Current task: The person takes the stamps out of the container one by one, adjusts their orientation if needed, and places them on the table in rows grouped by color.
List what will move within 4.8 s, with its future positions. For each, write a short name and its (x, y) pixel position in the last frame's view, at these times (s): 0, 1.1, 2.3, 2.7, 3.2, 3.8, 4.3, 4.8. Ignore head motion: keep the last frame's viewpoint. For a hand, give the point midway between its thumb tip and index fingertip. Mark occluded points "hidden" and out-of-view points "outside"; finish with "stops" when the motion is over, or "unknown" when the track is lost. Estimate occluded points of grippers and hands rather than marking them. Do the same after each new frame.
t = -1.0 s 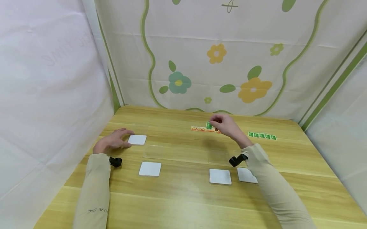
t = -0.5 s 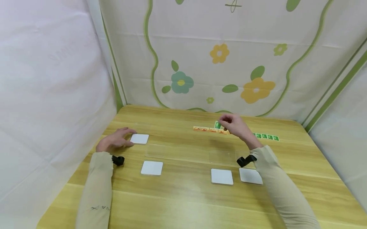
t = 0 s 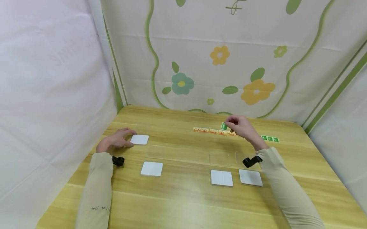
green postage stamp: (224, 127) (235, 127) (250, 125) (255, 125) (259, 126) (267, 127) (272, 128) (276, 130)
right hand: (226, 124) (237, 123) (254, 121) (259, 121) (263, 122) (270, 123) (275, 124) (279, 126)

